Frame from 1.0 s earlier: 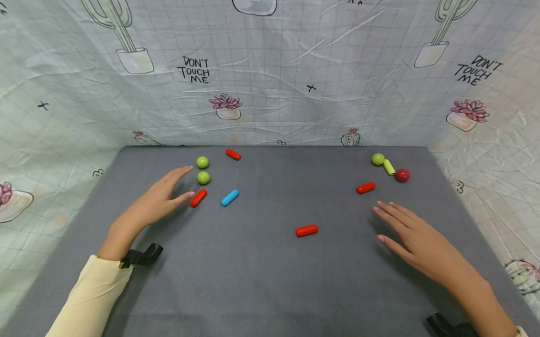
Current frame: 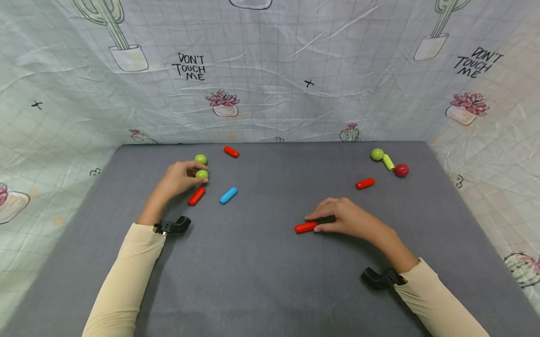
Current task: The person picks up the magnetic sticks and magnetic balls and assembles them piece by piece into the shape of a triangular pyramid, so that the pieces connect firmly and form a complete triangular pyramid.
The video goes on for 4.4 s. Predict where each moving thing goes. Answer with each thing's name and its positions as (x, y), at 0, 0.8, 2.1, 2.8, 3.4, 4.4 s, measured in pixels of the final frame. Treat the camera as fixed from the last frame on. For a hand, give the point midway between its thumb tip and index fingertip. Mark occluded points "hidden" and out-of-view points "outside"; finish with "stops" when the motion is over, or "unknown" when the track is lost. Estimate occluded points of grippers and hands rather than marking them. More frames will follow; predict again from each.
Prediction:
green magnetic ball: (202, 175) (202, 175) (252, 165) (276, 169) (286, 167) (290, 173)
red magnetic stick: (306, 227) (307, 222) (300, 185) (302, 173) (302, 170) (305, 177)
left hand: (205, 175) (204, 175) (252, 166) (276, 169) (286, 168) (291, 173)
right hand: (309, 226) (309, 223) (303, 186) (306, 175) (306, 171) (309, 178)

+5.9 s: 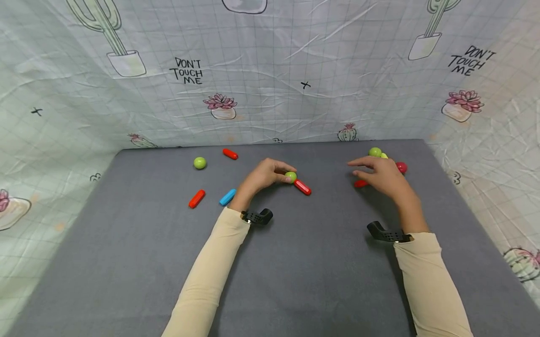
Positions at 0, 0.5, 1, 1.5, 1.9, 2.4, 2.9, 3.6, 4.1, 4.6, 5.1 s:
red magnetic stick: (361, 183) (361, 183) (363, 183) (361, 184) (361, 183) (360, 183) (349, 176) (342, 179) (335, 180) (328, 181) (321, 180)
right hand: (351, 170) (367, 177) (363, 182) (363, 183) (362, 182) (360, 181) (351, 175) (343, 178) (335, 179) (329, 180) (322, 180)

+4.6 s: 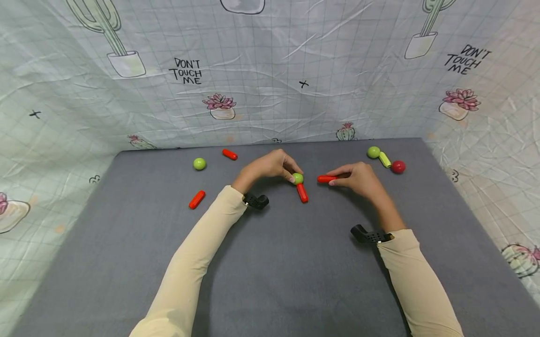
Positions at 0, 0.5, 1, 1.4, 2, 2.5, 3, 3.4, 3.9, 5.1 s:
green magnetic ball: (297, 179) (297, 178) (297, 178) (298, 178) (298, 179) (306, 184) (316, 180) (324, 179) stops
red magnetic stick: (302, 193) (303, 193) (303, 192) (303, 193) (303, 193) (313, 200) (304, 188) (311, 179) (314, 172) (314, 171)
red magnetic stick: (327, 179) (320, 178) (316, 178) (315, 178) (314, 179) (317, 184) (323, 196) (317, 192) (314, 187) (314, 187)
left hand: (297, 178) (297, 178) (298, 178) (298, 178) (298, 178) (306, 184) (309, 178) (304, 177) (270, 160) (200, 162)
right hand: (328, 179) (321, 179) (318, 178) (316, 179) (313, 180) (315, 182) (315, 179) (319, 177) (324, 179) (325, 179)

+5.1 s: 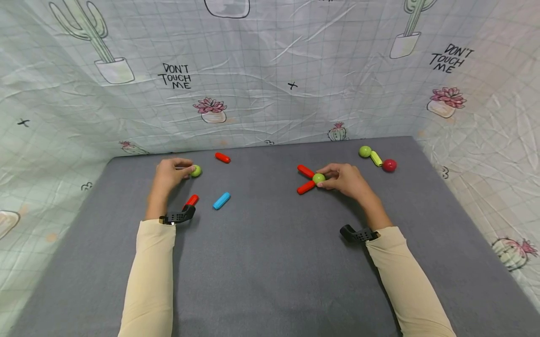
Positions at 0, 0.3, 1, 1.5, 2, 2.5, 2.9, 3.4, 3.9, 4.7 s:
green magnetic ball: (195, 170) (196, 170) (198, 169) (200, 170) (258, 168) (271, 176) (273, 180) (277, 181) (281, 182) (285, 184)
left hand: (192, 165) (195, 168) (198, 168) (202, 167) (258, 170) (273, 177) (274, 179) (278, 180) (282, 182) (286, 184)

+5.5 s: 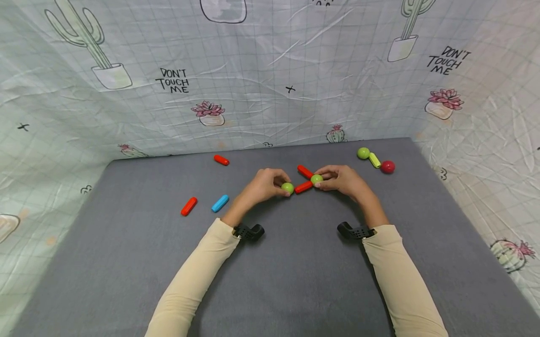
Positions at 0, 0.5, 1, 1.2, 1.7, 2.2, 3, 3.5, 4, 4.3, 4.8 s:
left hand: (289, 190) (289, 190) (287, 184) (287, 184) (287, 185) (288, 186) (248, 178) (199, 189) (192, 195) (191, 198) (192, 200)

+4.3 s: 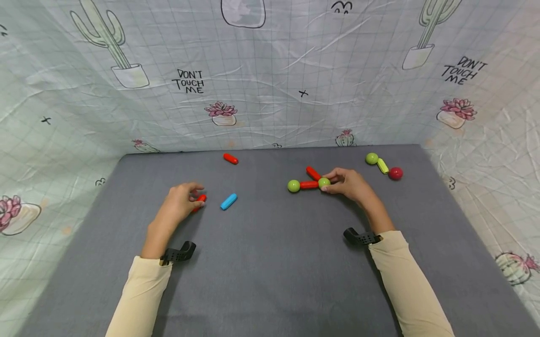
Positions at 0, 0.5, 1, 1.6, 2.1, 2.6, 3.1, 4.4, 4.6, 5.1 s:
red magnetic stick: (199, 203) (200, 200) (218, 184) (252, 174) (276, 169) (289, 169) (295, 170) (299, 173) (299, 173) (303, 170)
left hand: (202, 196) (202, 198) (218, 184) (254, 175) (277, 169) (291, 165) (296, 166) (296, 173) (294, 181) (296, 180)

